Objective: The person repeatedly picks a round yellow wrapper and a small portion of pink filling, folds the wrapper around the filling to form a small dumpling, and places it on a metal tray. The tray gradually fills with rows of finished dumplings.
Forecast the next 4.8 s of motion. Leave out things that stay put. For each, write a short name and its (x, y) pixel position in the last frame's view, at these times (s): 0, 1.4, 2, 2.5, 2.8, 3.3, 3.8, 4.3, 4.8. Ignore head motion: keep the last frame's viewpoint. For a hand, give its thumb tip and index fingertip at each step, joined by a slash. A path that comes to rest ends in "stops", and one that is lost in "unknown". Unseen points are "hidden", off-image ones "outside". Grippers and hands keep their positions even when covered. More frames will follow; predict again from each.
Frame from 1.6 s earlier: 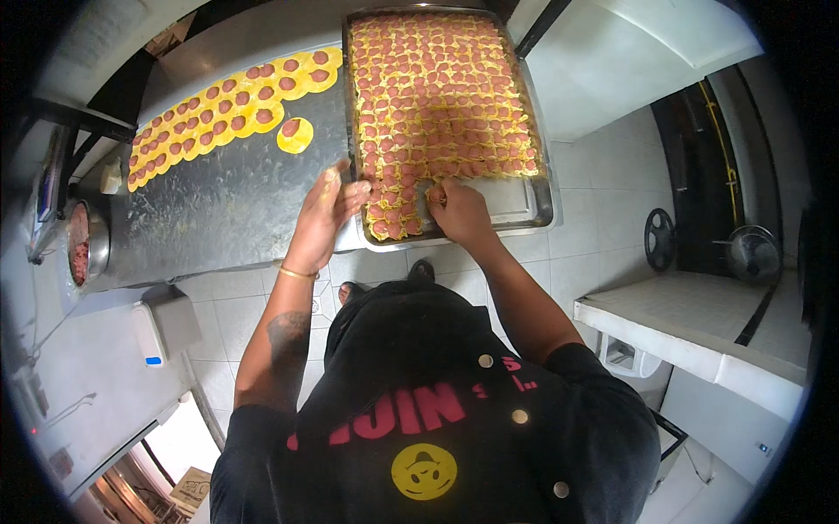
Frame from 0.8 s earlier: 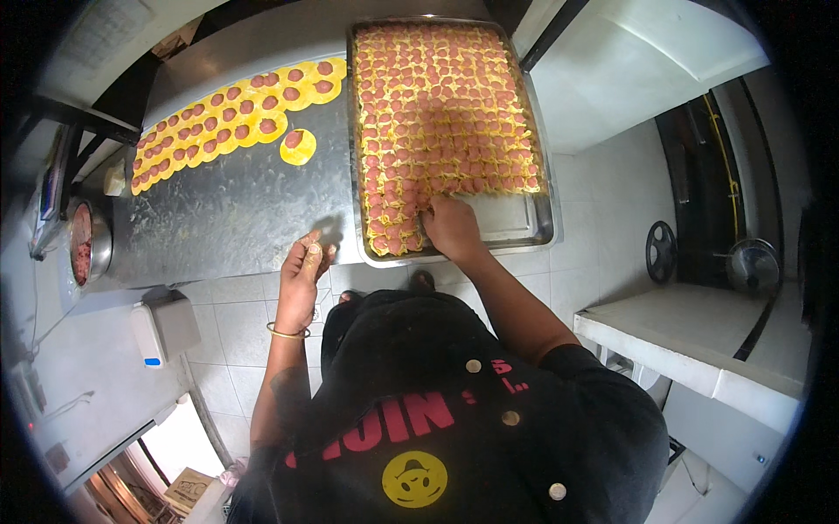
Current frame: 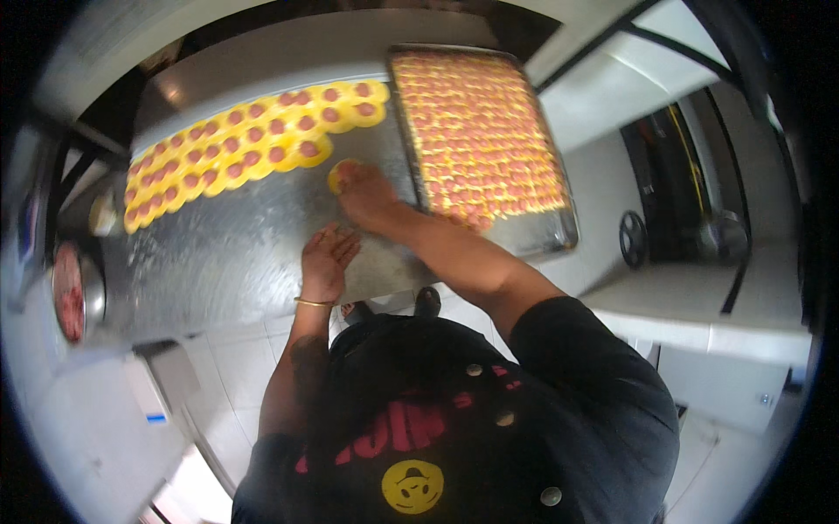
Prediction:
yellow wrapper with pink filling: (345, 176) (446, 255) (403, 265) (334, 306) (341, 346) (373, 357) (368, 354) (384, 320) (482, 324)
left hand: (329, 231)/(337, 224) (396, 262)/(399, 237) (369, 244)/(373, 221) (305, 263)/(317, 253) (331, 294)/(335, 283) (346, 292)/(349, 290) (340, 288)/(335, 286) (362, 262)/(377, 243) (433, 292)/(440, 282)
right hand: (344, 190)/(344, 181) (488, 240)/(493, 234) (407, 239)/(394, 219) (361, 269)/(351, 239) (366, 283)/(355, 262) (390, 294)/(387, 275) (374, 294)/(387, 276) (336, 272)/(363, 209) (412, 292)/(438, 255)

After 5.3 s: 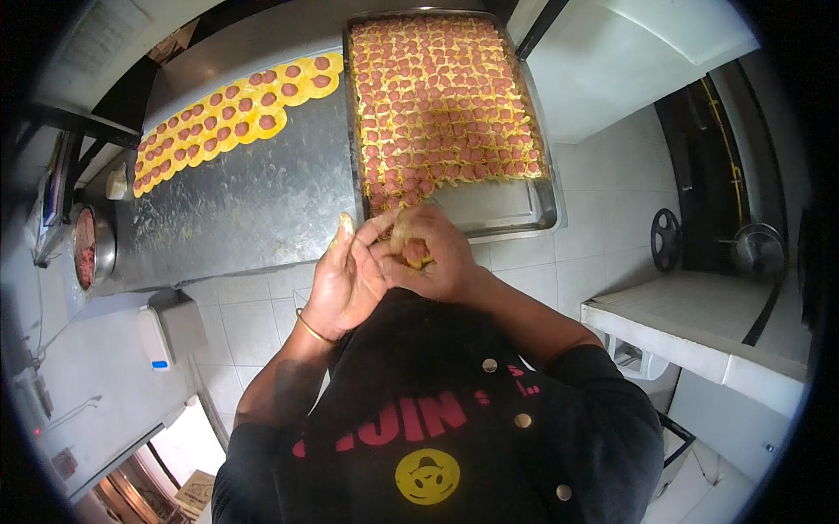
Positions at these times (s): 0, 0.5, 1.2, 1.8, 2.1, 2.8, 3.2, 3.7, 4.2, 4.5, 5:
yellow wrapper with pink filling: (416, 253) (458, 206) (433, 198) hidden hidden hidden hidden hidden hidden hidden hidden
yellow wrapper with pink filling: (267, 123) (267, 123) (267, 123) (267, 123) (273, 121) (251, 181) (283, 183) (293, 246) (198, 243) (178, 239) (243, 233)
left hand: (341, 215)/(403, 214) (361, 166)/(385, 156) (293, 253)/(308, 238) (256, 198)/(277, 194) (261, 187)/(276, 180) (253, 175)/(266, 164) (272, 193)/(274, 182) (280, 249)/(277, 238) (208, 240)/(205, 235) (199, 224)/(200, 220) (264, 226)/(275, 215)
right hand: (388, 265)/(392, 229) (457, 217)/(457, 201) (430, 210)/(443, 203) (328, 177)/(328, 170) (307, 127)/(308, 123) (294, 180)/(293, 162) (307, 164)/(303, 153) (302, 220)/(297, 215) (252, 226)/(255, 214) (237, 234)/(230, 197) (239, 234)/(260, 198)

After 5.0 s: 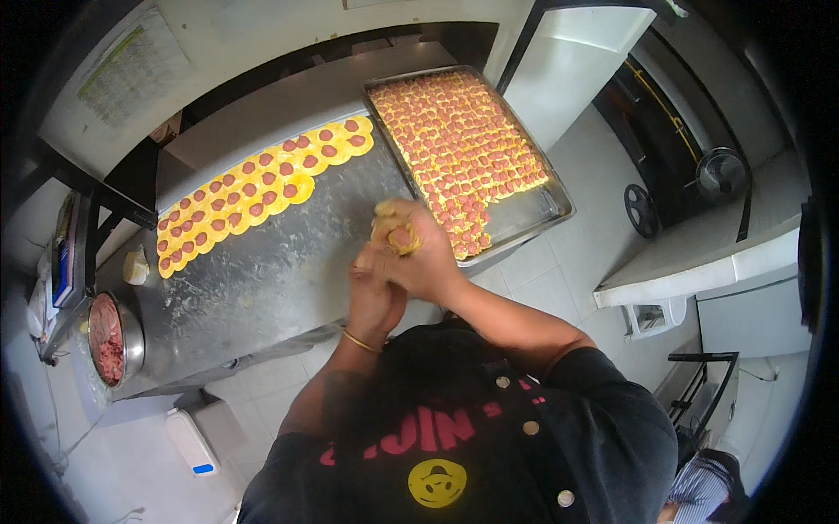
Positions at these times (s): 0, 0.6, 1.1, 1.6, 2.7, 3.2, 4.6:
yellow wrapper with pink filling: (401, 238) (506, 241) (516, 227) (486, 226) hidden hidden hidden
yellow wrapper with pink filling: (292, 190) (292, 190) (292, 190) (292, 190) (292, 190) (311, 233) (452, 268)
left hand: (389, 247)/(397, 235) (441, 233)/(466, 222) (467, 225)/(456, 220) (420, 276)/(411, 268) (311, 266)/(318, 259) (330, 243)/(327, 229) (425, 283)/(422, 276)
right hand: (366, 257)/(381, 222) (466, 252)/(471, 237) (504, 238)/(503, 232) (483, 239)/(486, 231) (345, 217)/(339, 208) (324, 240)/(321, 232) (446, 247)/(432, 247)

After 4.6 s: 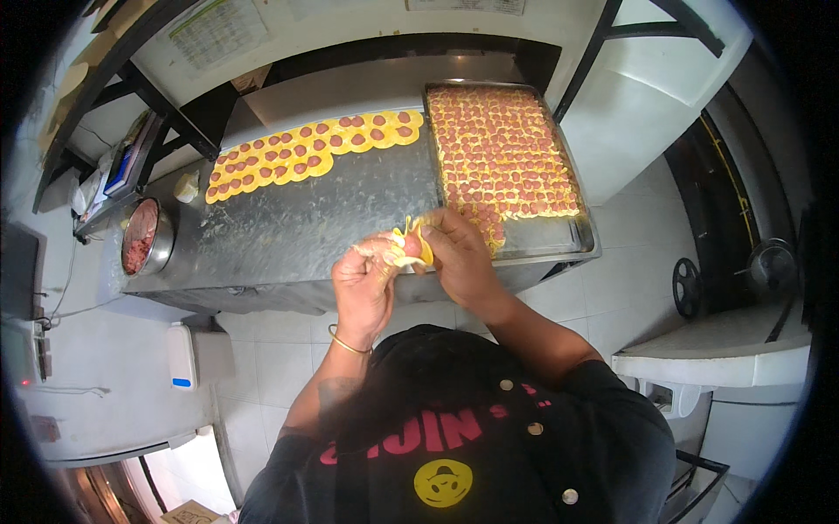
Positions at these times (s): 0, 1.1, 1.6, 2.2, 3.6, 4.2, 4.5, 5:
yellow wrapper with pink filling: (412, 245) (407, 253) (473, 270) (527, 243) (507, 253) hidden hidden hidden
yellow wrapper with pink filling: (317, 162) (317, 162) (317, 162) (317, 162) (317, 162) (317, 162) (320, 166) (312, 246)
left hand: (391, 255)/(391, 249) (397, 250)/(414, 242) (440, 258)/(465, 255) (493, 266)/(487, 256) (415, 260)/(411, 254) (335, 227)/(341, 225) (325, 235)/(331, 232) (311, 251)/(320, 239)
right hand: (423, 231)/(413, 229) (380, 249)/(408, 215) (447, 268)/(458, 261) (518, 261)/(513, 250) (513, 259)/(508, 260) (377, 184)/(377, 178) (333, 180)/(334, 176) (343, 263)/(337, 256)

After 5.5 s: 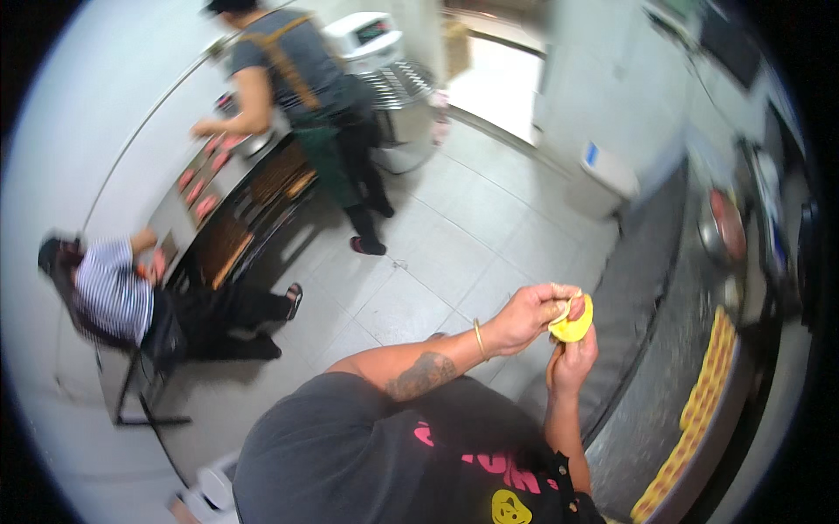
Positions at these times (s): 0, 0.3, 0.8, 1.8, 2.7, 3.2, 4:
yellow wrapper with pink filling: (572, 314) (381, 285) (182, 273) (160, 328) (336, 442) (597, 469) (663, 432)
left hand: (567, 306)/(581, 296) (374, 279)/(390, 261) (190, 279)/(191, 268) (167, 346)/(167, 346) (366, 447)/(362, 453) (595, 446)/(599, 452) (652, 423)/(649, 435)
right hand: (574, 321)/(572, 308) (410, 282)/(399, 272) (203, 264)/(200, 261) (171, 336)/(171, 345) (337, 447)/(347, 459) (564, 462)/(570, 471) (663, 411)/(666, 440)

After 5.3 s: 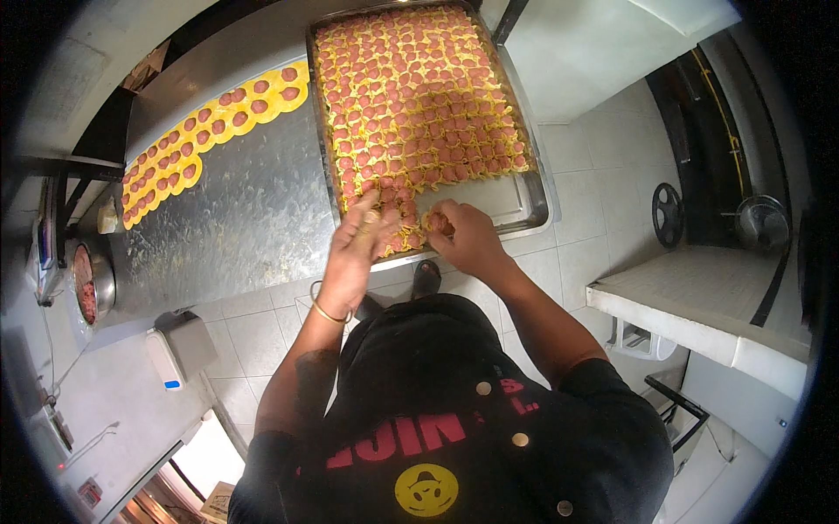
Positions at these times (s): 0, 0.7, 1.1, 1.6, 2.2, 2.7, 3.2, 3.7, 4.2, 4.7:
yellow wrapper with pink filling: (438, 225) (434, 194) (431, 199) hidden hidden hidden hidden hidden hidden hidden
yellow wrapper with pink filling: (190, 172) (190, 172) (190, 172) (190, 172) (198, 177) (205, 204) (230, 232) (272, 283) (210, 337) (212, 333)
left hand: (371, 214)/(381, 198) (304, 267)/(314, 253) (297, 273)/(305, 261) (204, 238)/(212, 228) (213, 216)/(216, 204) (227, 221)/(226, 210) (216, 233)/(221, 215) (257, 279)/(257, 267) (210, 320)/(215, 314) (219, 315)/(217, 304)
right hand: (429, 233)/(434, 213) (431, 201)/(441, 188) (432, 208)/(436, 195) (257, 204)/(257, 193) (214, 184)/(213, 177) (222, 208)/(223, 198) (257, 222)/(256, 210) (296, 272)/(288, 250) (237, 329)/(237, 315) (245, 332)/(240, 331)

